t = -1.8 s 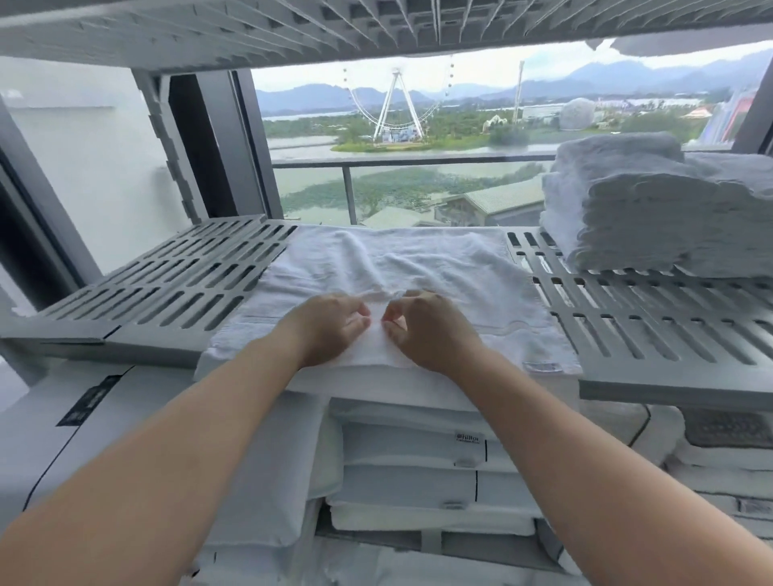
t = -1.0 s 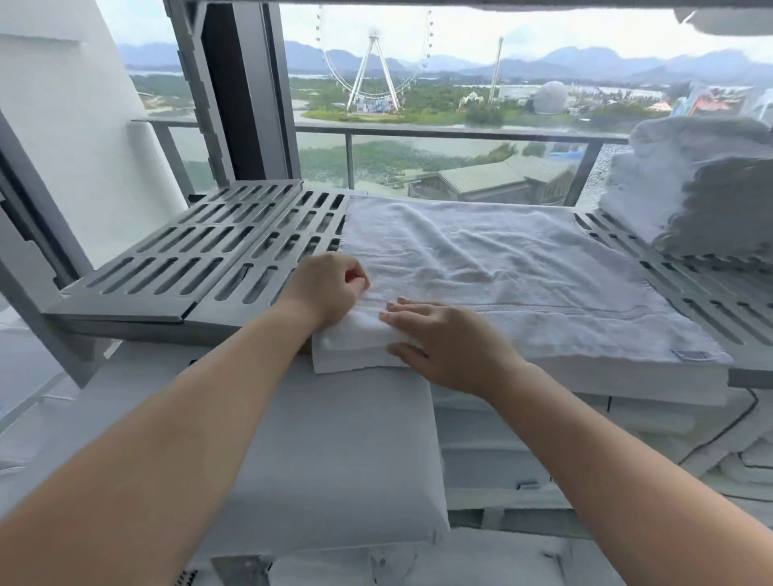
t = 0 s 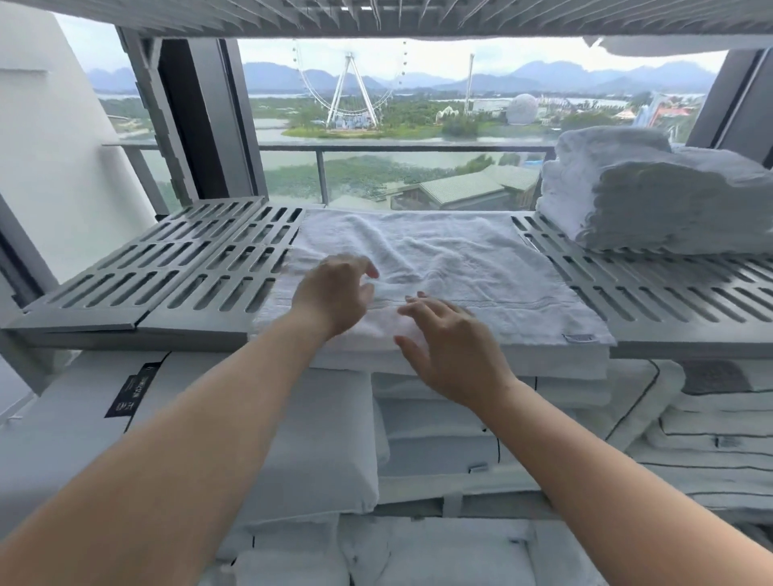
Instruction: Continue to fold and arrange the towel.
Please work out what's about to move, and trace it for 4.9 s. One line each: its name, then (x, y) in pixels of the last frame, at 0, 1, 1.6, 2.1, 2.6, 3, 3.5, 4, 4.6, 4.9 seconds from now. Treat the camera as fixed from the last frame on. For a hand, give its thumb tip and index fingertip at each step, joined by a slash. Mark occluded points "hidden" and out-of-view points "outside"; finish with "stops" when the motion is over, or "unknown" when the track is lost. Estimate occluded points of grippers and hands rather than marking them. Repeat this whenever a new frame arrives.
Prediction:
white towel: (429, 278) (434, 286) (447, 286) (435, 290) (435, 300) (435, 294) (417, 298) (420, 294) (417, 300) (423, 300)
left hand: (368, 283)/(373, 275) (430, 335)/(432, 307) (456, 324)/(431, 343) (442, 259)/(439, 259) (453, 248)/(441, 236) (456, 248)/(445, 230) (384, 217)/(373, 210) (372, 216)/(374, 218) (374, 212)/(377, 200) (361, 204)/(361, 201)
right hand: (400, 337)/(405, 310) (562, 339)/(545, 323) (559, 339)/(556, 348) (518, 262)/(517, 270) (495, 241)/(494, 249) (498, 211)/(489, 208) (483, 223)/(474, 212) (482, 224)/(476, 206) (474, 220)/(465, 216) (475, 201)/(472, 201)

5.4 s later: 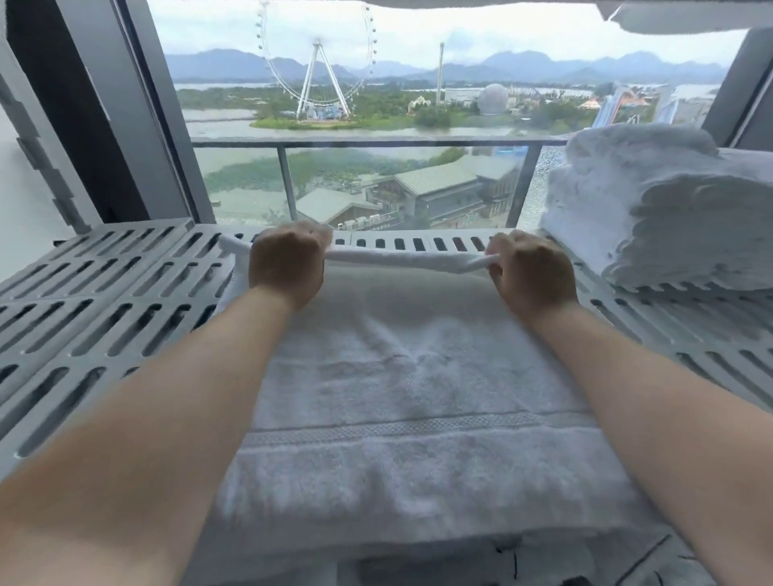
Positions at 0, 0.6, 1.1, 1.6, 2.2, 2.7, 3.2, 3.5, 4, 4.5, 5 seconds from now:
white towel: (405, 375) (417, 376) (408, 381) (411, 382) (414, 384) (408, 382) (417, 379) (418, 388) (410, 396) (409, 398) (431, 424)
left hand: (305, 249)/(315, 243) (265, 298)/(287, 299) (262, 329)/(300, 316) (272, 323)/(295, 336) (311, 325)/(327, 334) (348, 300)/(351, 304) (419, 326)/(393, 290) (399, 299)/(386, 289) (435, 347)/(439, 337) (438, 374)/(437, 332) (443, 569)/(431, 411)
right hand: (497, 257)/(500, 256) (558, 323)/(539, 307) (543, 322)/(523, 317) (542, 327)/(518, 310) (549, 320)/(539, 323) (478, 322)/(465, 333) (530, 335)/(490, 310) (571, 312)/(545, 306) (504, 324)/(510, 336) (502, 328)/(506, 304) (502, 465)/(490, 423)

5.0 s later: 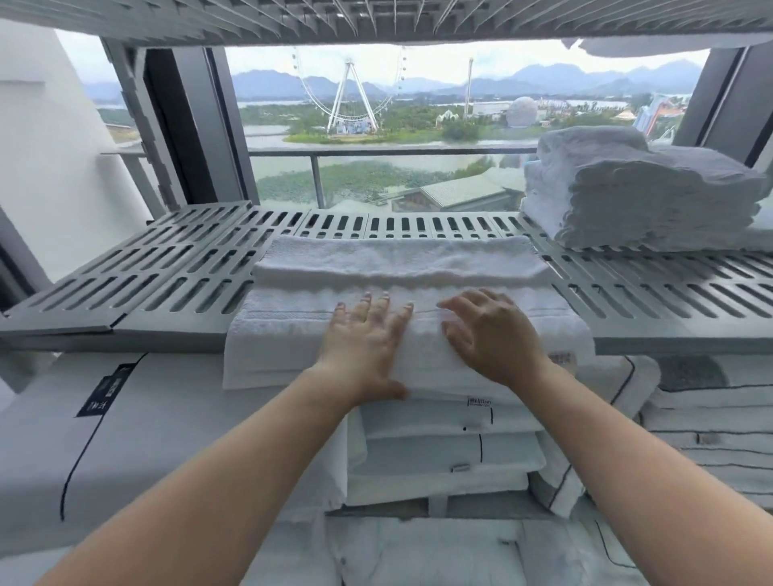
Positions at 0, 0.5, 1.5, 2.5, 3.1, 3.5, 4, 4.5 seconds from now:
white towel: (408, 308) (410, 315) (403, 253) (407, 276) (419, 276) (416, 280) (425, 279) (416, 273)
left hand: (411, 388)/(408, 298) (372, 361)/(390, 320) (313, 212)/(326, 223) (415, 240)/(404, 240) (439, 232)/(431, 238) (456, 247)/(447, 248) (454, 248)/(447, 249) (430, 247)/(423, 247)
right hand: (446, 323)/(444, 306) (460, 378)/(446, 324) (489, 210)/(471, 207) (462, 241)/(463, 244) (501, 240)/(505, 247) (504, 231)/(524, 241) (502, 235)/(503, 236) (462, 188)/(468, 183)

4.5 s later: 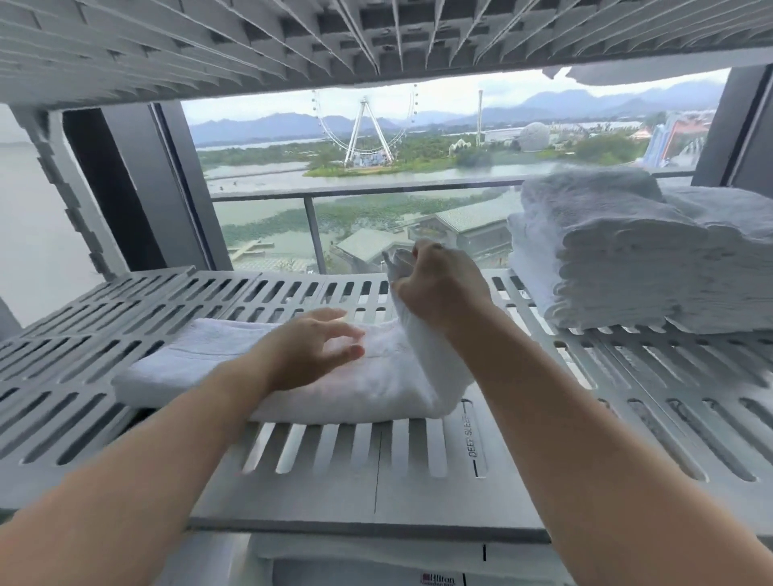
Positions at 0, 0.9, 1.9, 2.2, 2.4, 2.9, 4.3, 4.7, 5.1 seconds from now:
white towel: (344, 384) (233, 373) (226, 374) (255, 361) (251, 362) (267, 364) (300, 375) (377, 369) (625, 384)
left hand: (362, 348)/(364, 338) (190, 294)/(218, 305) (171, 332)/(178, 340) (215, 298)/(237, 302) (224, 319)/(242, 320) (213, 349)/(211, 337) (285, 385)/(297, 344) (346, 374)/(369, 333) (577, 390)/(590, 338)
right hand: (403, 269)/(414, 259) (237, 310)/(240, 309) (228, 328)/(224, 332) (199, 342)/(231, 338) (222, 349)/(238, 352) (278, 383)/(262, 365) (311, 385)/(338, 344) (407, 379)/(426, 327) (676, 403)/(687, 336)

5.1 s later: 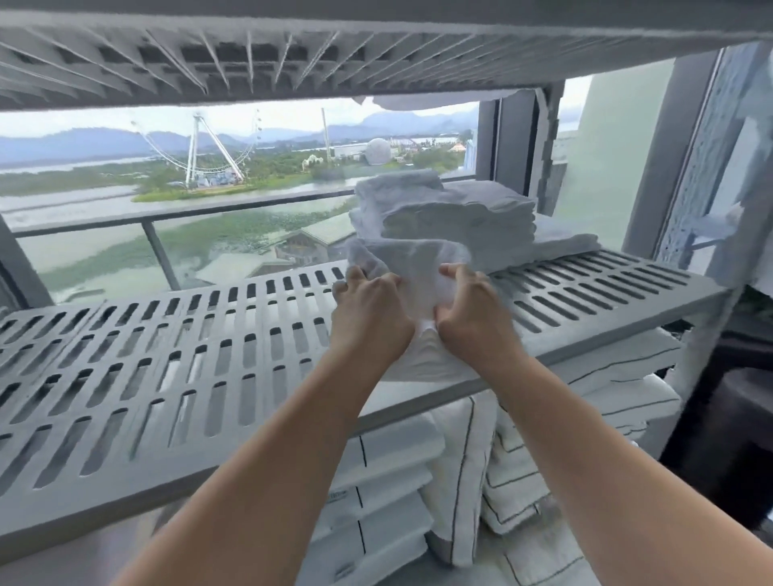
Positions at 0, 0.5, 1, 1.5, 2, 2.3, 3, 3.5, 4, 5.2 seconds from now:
white towel: (419, 302) (546, 277) (597, 227) (603, 183) (559, 197) (546, 209) (546, 215) (540, 217) (552, 201) (557, 204)
left hand: (391, 311)/(397, 279) (527, 279)/(528, 251) (581, 225)/(584, 200) (597, 182)/(589, 160) (547, 197)/(551, 197) (539, 211)/(519, 207) (546, 205)/(526, 202) (548, 197)/(523, 211) (557, 185)/(541, 212) (489, 200)/(475, 208)
right hand: (445, 305)/(446, 265) (576, 282)/(575, 247) (628, 229)/(626, 200) (640, 182)/(633, 154) (574, 190)/(576, 172) (575, 209)/(566, 203) (578, 212)/(566, 221) (586, 201)/(585, 195) (553, 219)/(549, 221) (489, 229)/(501, 201)

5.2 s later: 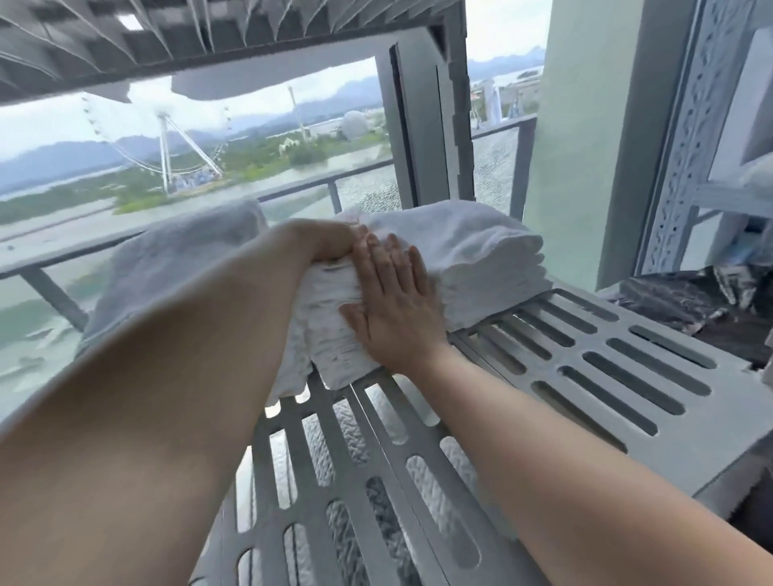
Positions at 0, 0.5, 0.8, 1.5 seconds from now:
left hand: (365, 233)/(356, 241) (213, 212)/(220, 214) (190, 226)/(198, 220) (209, 249)/(218, 250)
right hand: (347, 299)/(366, 244) (294, 323)/(291, 279) (178, 384)/(150, 313) (169, 378)/(169, 311)

